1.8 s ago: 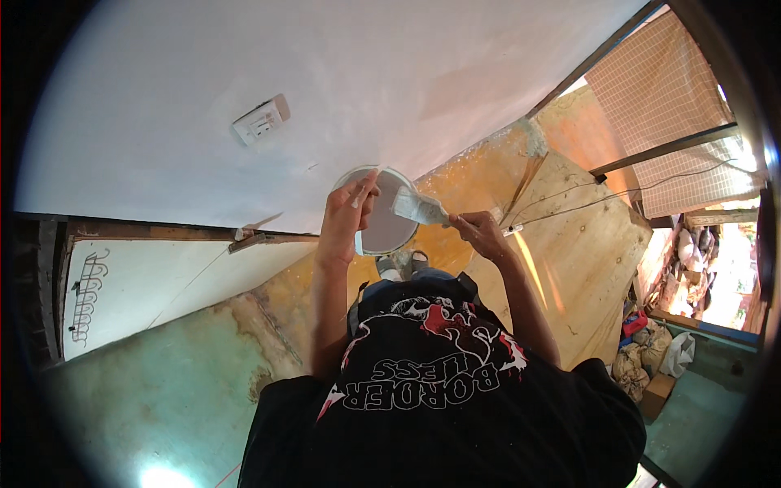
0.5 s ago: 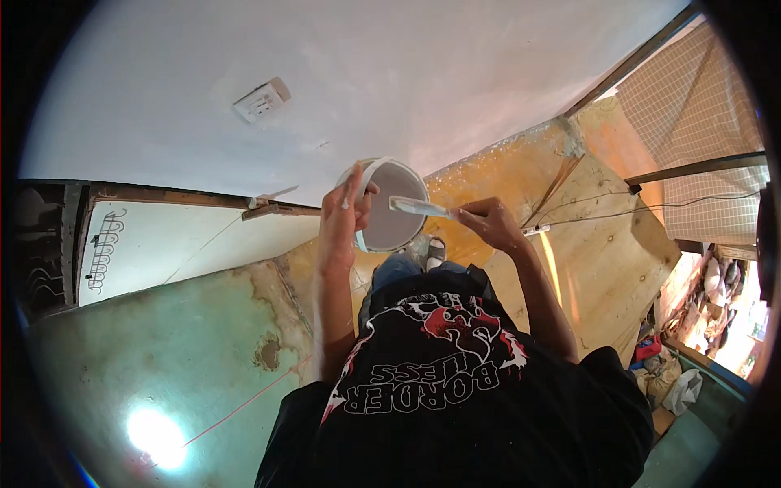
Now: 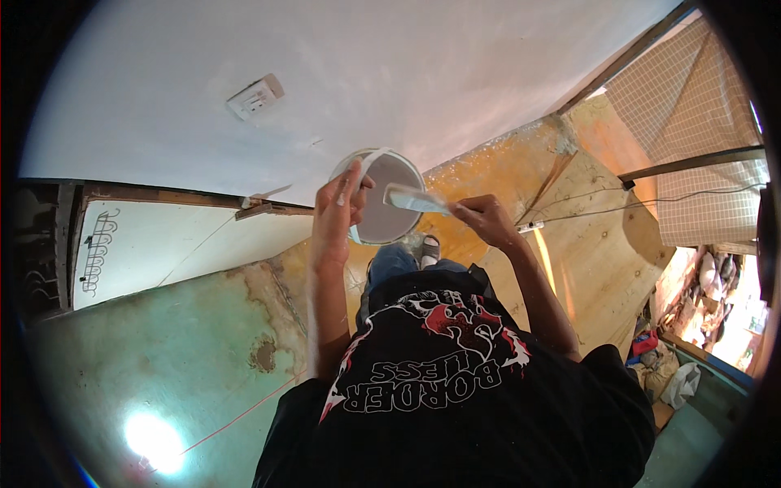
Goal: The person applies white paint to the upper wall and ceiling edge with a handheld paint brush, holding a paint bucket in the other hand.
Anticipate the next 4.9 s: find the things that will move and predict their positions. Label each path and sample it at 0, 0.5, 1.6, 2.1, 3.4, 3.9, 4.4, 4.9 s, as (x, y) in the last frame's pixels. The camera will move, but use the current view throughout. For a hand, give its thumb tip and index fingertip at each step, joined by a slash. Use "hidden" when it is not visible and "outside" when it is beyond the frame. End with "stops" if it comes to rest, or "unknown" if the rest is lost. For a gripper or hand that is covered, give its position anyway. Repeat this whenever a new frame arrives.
white plastic paint bucket: (379, 198) (369, 199) (294, 225) (266, 240) (220, 251) (173, 254) (180, 247) (177, 255)
wide paint brush: (432, 205) (423, 205) (373, 214) (336, 204) (285, 200) hidden hidden hidden
left hand: (355, 163)/(370, 185) (351, 165)/(361, 191) (279, 195)/(297, 212) (238, 208)/(265, 218) (202, 233)/(193, 226) (116, 206)/(108, 214) (123, 196)/(111, 200) (124, 197)/(98, 199)
right hand: (452, 207)/(456, 216) (446, 211)/(448, 212) (395, 214)/(398, 209) (366, 213)/(354, 198) (309, 211)/(306, 198) unknown

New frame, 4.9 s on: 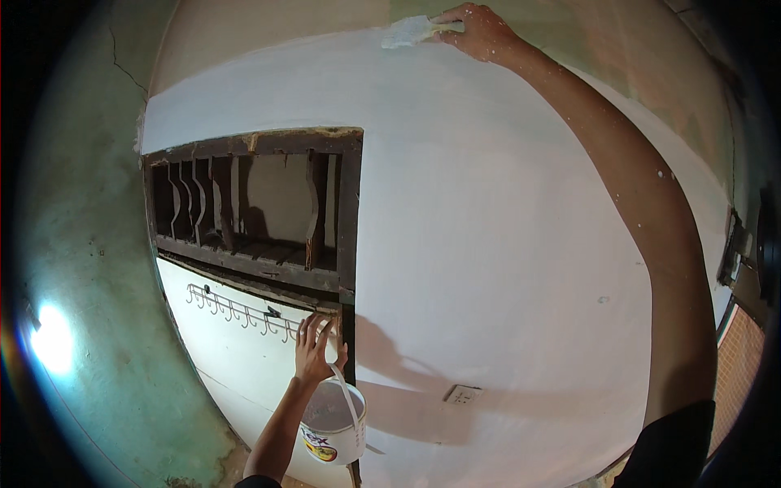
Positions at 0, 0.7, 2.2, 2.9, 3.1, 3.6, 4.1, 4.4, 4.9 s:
wide paint brush: (423, 29) (403, 30) (471, 54) (521, 86) (627, 138) (609, 119) (502, 129) (639, 182) (658, 175)
right hand: (439, 36)/(441, 22) (424, 33)/(419, 18) (502, 50)/(496, 40) (546, 97)/(533, 85) (646, 152)/(640, 135) (629, 136)/(620, 117) (527, 142)/(518, 127) (653, 198)/(648, 180) (665, 184)/(661, 170)

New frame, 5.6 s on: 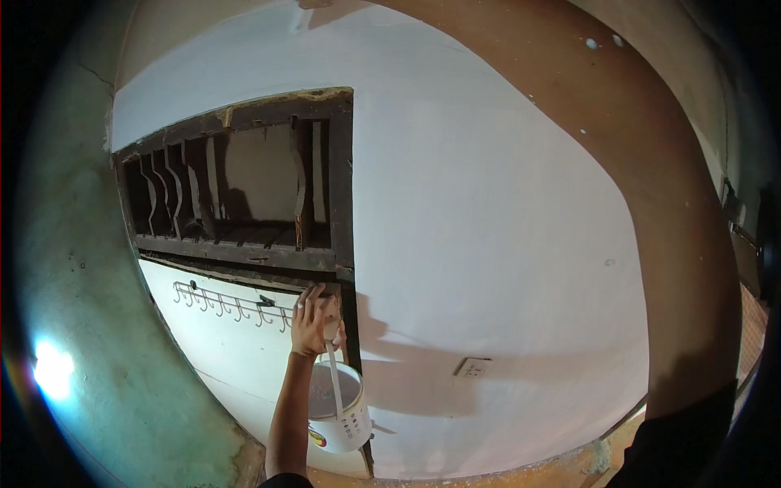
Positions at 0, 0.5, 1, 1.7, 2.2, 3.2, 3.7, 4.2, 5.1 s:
white plastic paint bucket: (338, 407) (339, 407) (336, 406) (333, 408) (366, 361) (336, 406) (336, 408) (333, 407) (341, 404)
wide paint brush: (301, 16) (627, 97) (629, 83) (288, 1) (628, 71) (343, 2) (266, 38) (624, 103) (305, 55)
right hand: outside (642, 108)/(640, 96) (635, 77)/(634, 63) outside (641, 81)/(641, 70) outside (281, 6)/outside (650, 116)/(643, 100) (284, 31)/(286, 32)

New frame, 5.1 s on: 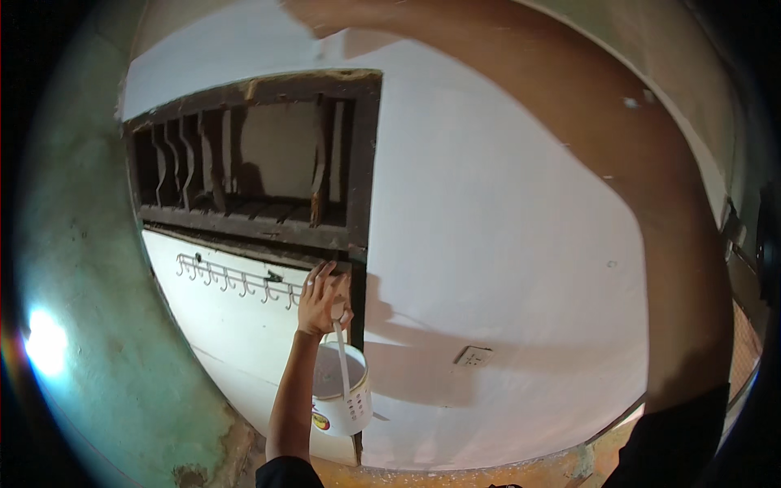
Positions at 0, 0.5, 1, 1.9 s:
wide paint brush: (328, 40) (553, 90) (679, 169) (568, 114)
right hand: (309, 16)/(311, 17) (569, 109)/(560, 87) (686, 174)/(684, 167) (581, 133)/(573, 116)

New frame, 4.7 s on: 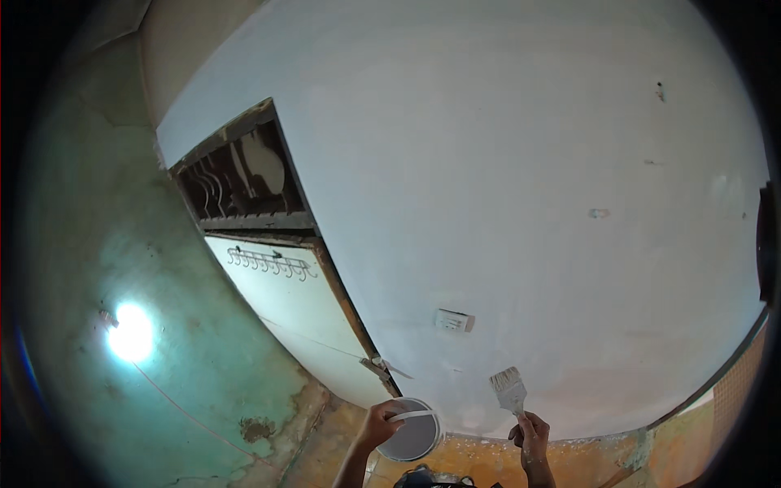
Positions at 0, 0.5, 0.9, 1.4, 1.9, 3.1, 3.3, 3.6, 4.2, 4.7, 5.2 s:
white plastic paint bucket: (409, 429) (420, 435) (429, 408) (455, 411) (466, 421) (484, 427) (486, 427) (490, 417) (490, 420) (483, 419) (454, 404)
wide paint brush: (514, 400) (484, 427) (469, 414) (463, 422) hidden hidden (472, 432) (508, 419) (521, 425) (517, 428) (492, 423)
left hand: (404, 421)/(404, 407) (408, 416)/(415, 418) (393, 384)/(418, 394) (425, 385)/(452, 396) (446, 386)/(473, 397) (470, 384)/(495, 396) (470, 381)/(495, 394) (469, 372)/(495, 390) (464, 367)/(490, 388) (462, 366)/(484, 388) (441, 356)/(463, 388)
right hand: (523, 416)/(517, 414) (503, 440)/(501, 434) (494, 428)/(489, 417) (471, 427)/(472, 416) (455, 425)/(455, 421) (454, 422)/(451, 418) (473, 433)/(471, 425) (512, 434)/(513, 420) (532, 443)/(535, 430) (529, 446)/(527, 439) (505, 445)/(502, 439)

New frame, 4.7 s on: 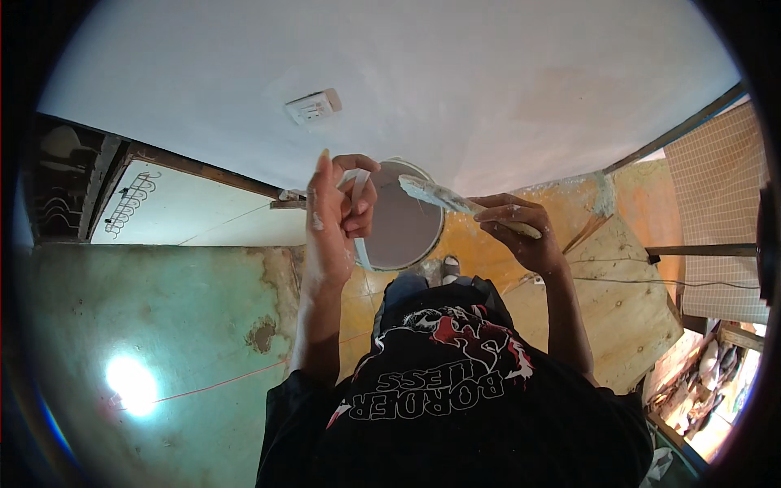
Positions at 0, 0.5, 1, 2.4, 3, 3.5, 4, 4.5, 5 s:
white plastic paint bucket: (394, 216) (347, 210) (304, 230) (318, 238) (396, 238) (450, 242) (502, 246) (513, 243) (515, 242)
wide paint brush: (456, 204) (422, 207) (404, 216) (437, 229) (479, 236) (514, 241) (536, 253) (539, 248) (543, 247)
left hand: (315, 156)/(374, 169) (293, 156)/(351, 181) (265, 166)/(322, 192) (292, 173)/(340, 209) (371, 151)/(405, 196) unknown
right hand: (484, 225)/(478, 216) (453, 230)/(445, 224) (438, 240)/(433, 231) (470, 227)/(469, 233) (514, 243)/(508, 253) (549, 250)/(543, 258) (568, 263)/(562, 273) (570, 257)/(566, 267) (574, 255)/(569, 267)

